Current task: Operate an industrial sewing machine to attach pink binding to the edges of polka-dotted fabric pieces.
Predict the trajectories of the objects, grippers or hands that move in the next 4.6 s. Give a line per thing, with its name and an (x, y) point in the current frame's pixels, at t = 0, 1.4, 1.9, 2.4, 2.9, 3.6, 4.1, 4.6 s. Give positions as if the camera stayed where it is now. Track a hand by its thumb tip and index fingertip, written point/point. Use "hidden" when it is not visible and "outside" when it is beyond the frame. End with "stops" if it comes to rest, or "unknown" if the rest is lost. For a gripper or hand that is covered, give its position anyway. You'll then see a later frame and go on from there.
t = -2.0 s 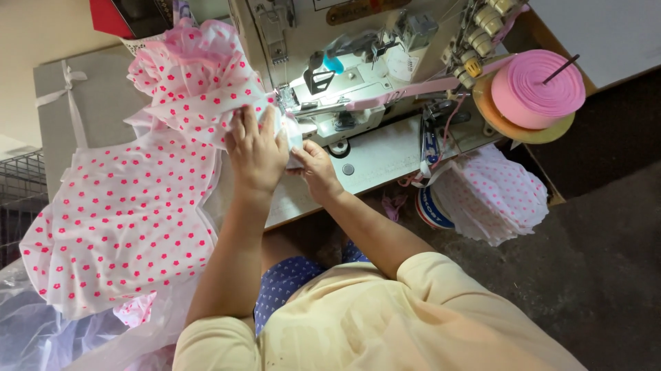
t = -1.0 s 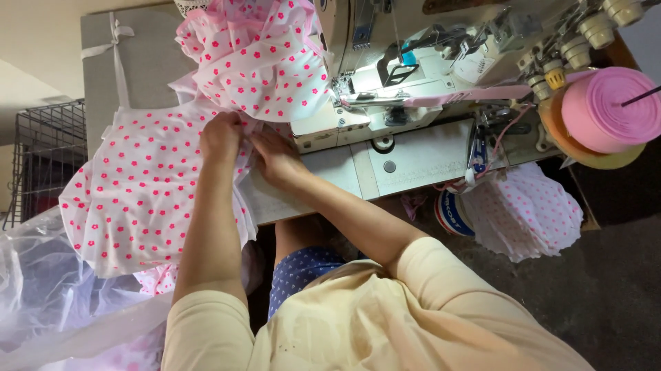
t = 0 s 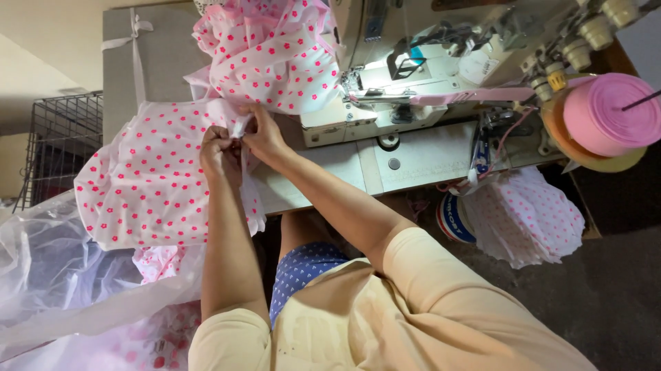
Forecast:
pink polka-dot fabric piece: (181, 165) (178, 161) (191, 162) (238, 175) (275, 166) (335, 162) (346, 141) (359, 107)
left hand: (232, 143)/(228, 140) (202, 166)/(197, 160) (183, 156)/(182, 155) (216, 110)/(218, 116) (349, 129)/(353, 109) (353, 119)/(359, 111) (333, 178)/(334, 164) (324, 94)/(318, 71)
right hand: (246, 135)/(241, 107) (235, 137)/(240, 131) (258, 121)/(264, 116) (272, 214)/(273, 217) (335, 149)/(333, 150) (345, 157)/(345, 161) (362, 137)/(363, 144) (350, 133)/(353, 131)

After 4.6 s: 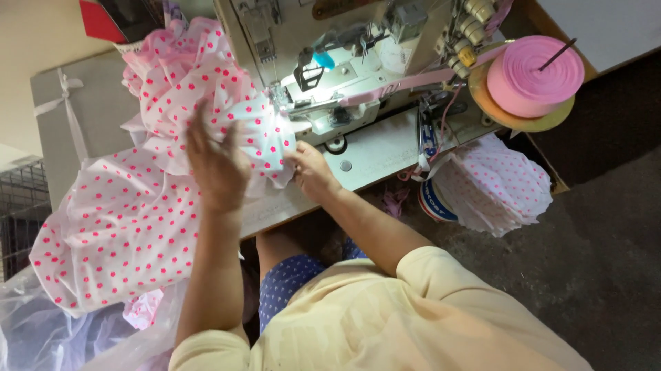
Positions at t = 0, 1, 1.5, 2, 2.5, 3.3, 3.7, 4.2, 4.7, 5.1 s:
pink polka-dot fabric piece: (248, 134) (205, 117) (210, 108) (210, 108) (210, 108) hidden hidden hidden hidden hidden
pink polka-dot fabric piece: (129, 222) (129, 222) (132, 221) (176, 186) (202, 190) (229, 176) (244, 159) (275, 165) (250, 127) (233, 121)
left hand: (235, 122)/(220, 102) (174, 132)/(171, 127) (185, 169)/(193, 163) (202, 157)/(198, 140) (278, 150)/(277, 132) (282, 137)/(289, 125) (263, 178)/(267, 172) (272, 212)/(278, 197) (244, 114)/(228, 94) (276, 140)/(272, 118)
right hand: (278, 151)/(282, 149) (299, 157)/(299, 166) (215, 184)/(201, 170) (275, 159)/(238, 176) (281, 191)/(269, 186) (292, 161)/(291, 162) (281, 176)/(280, 174) (309, 180)/(312, 180) (278, 150)/(282, 148) (276, 152)/(276, 153)

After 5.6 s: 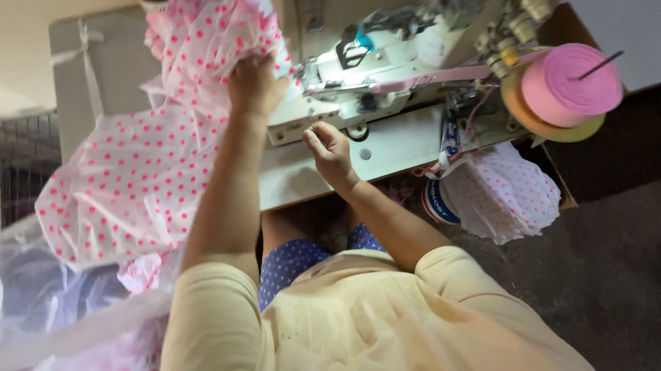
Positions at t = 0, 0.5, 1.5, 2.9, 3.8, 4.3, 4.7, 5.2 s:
pink polka-dot fabric piece: (139, 180) (139, 180) (148, 182) (222, 165) (297, 144) (279, 102) (270, 98) (256, 81)
left hand: (285, 77)/(271, 55) (141, 149)/(145, 138) (212, 135)/(219, 131) (318, 125)/(309, 99) (294, 181)/(296, 177) (276, 80)/(250, 55) (307, 122)/(308, 100) (297, 84)/(282, 70)
right hand: (306, 132)/(311, 146) (223, 94)/(215, 76) (239, 152)/(225, 119) (313, 144)/(309, 145) (326, 143)/(332, 152) (312, 127)/(312, 130) (309, 136)/(310, 138) (313, 136)/(308, 143)

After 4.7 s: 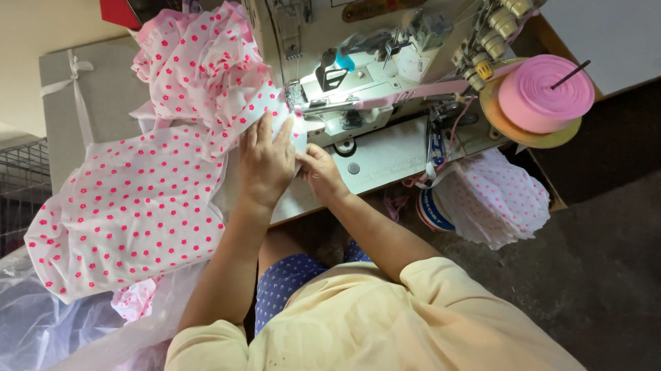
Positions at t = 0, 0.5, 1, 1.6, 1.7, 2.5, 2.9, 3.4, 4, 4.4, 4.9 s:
pink polka-dot fabric piece: (253, 118) (240, 102) (224, 87) (246, 98) (246, 98) (246, 98) (246, 98) (246, 98) (246, 98) (246, 98) hidden
pink polka-dot fabric piece: (139, 206) (139, 206) (139, 206) (128, 212) (125, 210) (116, 213) (112, 214) (132, 200) (205, 189) (223, 188) (265, 176)
left hand: (290, 140)/(290, 119) (281, 103)/(265, 91) (202, 154)/(207, 145) (179, 162)/(175, 159) (160, 166)/(157, 162) (159, 172)/(152, 164) (160, 161)/(160, 156) (95, 169)/(105, 182) (289, 141)/(291, 125) (299, 146)/(296, 124) (295, 139)/(300, 130)
right hand: (294, 153)/(295, 155) (297, 153)/(293, 161) (220, 110)/(213, 106) (209, 172)/(206, 159) (210, 170)/(210, 161) (166, 141)/(163, 117) (156, 150)/(142, 121) (160, 174)/(161, 157) (283, 178)/(280, 176) (300, 185)/(293, 183) (299, 171)/(294, 176)

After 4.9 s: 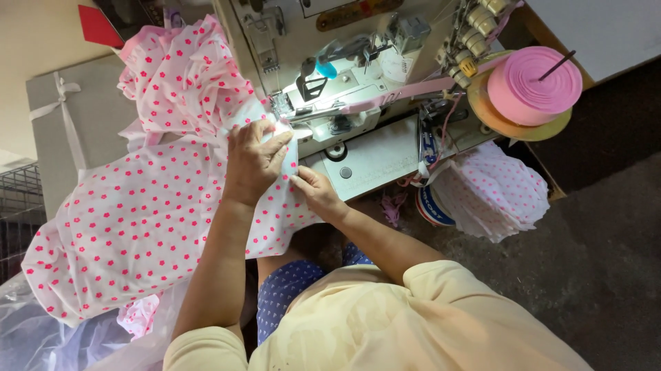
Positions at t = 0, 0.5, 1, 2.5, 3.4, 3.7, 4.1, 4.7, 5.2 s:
pink polka-dot fabric piece: (258, 185) (276, 160) (250, 141) (220, 119) stops
pink polka-dot fabric piece: hidden (132, 220) (132, 220) (131, 226) (119, 241) (116, 240) (115, 240) (140, 225) (176, 218)
left hand: (285, 146)/(290, 137) (282, 206)/(288, 199) (242, 131)/(229, 112) (195, 156)/(201, 153) (140, 185)/(143, 184) (143, 191)/(152, 192) (136, 193)/(147, 193) (125, 197)/(137, 195) (159, 157)/(159, 148)
right hand: (293, 178)/(288, 182) (299, 153)/(306, 162) (281, 155)/(280, 153) (215, 188)/(204, 179) (156, 214)/(141, 177) (156, 197)/(157, 183) (150, 197)/(150, 181) (192, 153)/(197, 154) (233, 248)/(245, 250)

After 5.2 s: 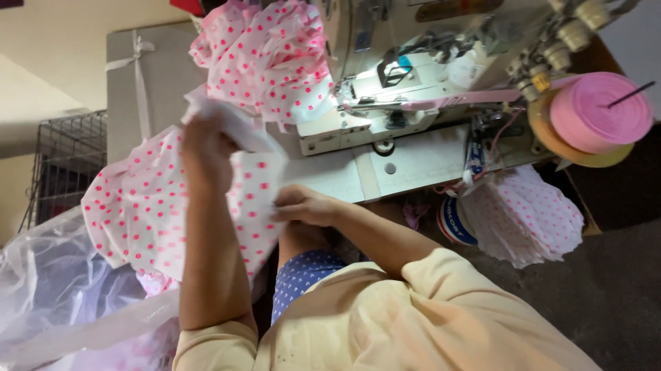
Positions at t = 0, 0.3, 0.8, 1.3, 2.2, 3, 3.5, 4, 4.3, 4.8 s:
pink polka-dot fabric piece: (222, 180) (288, 165) (290, 174) (325, 143) (322, 100) (296, 77) (288, 93) stops
pink polka-dot fabric piece: hidden hidden hidden (192, 179) (192, 179) (192, 179) (193, 187) (314, 181) (319, 177) (319, 174)
left hand: (215, 120)/(216, 113) (341, 138)/(342, 120) (349, 134)/(339, 107) (318, 128)/(316, 118) (340, 126)/(341, 107) (291, 78)/(291, 68) (240, 149)/(238, 144) (328, 134)/(333, 118) (337, 133)/(334, 110) (343, 138)/(341, 114)
right hand: (272, 216)/(281, 221) (334, 165)/(329, 162) (340, 171)/(332, 164) (349, 154)/(347, 159) (336, 145)/(333, 142) (353, 148)/(347, 158) (271, 171)/(277, 159) (329, 153)/(330, 157) (335, 150)/(336, 148) (338, 153)/(340, 154)

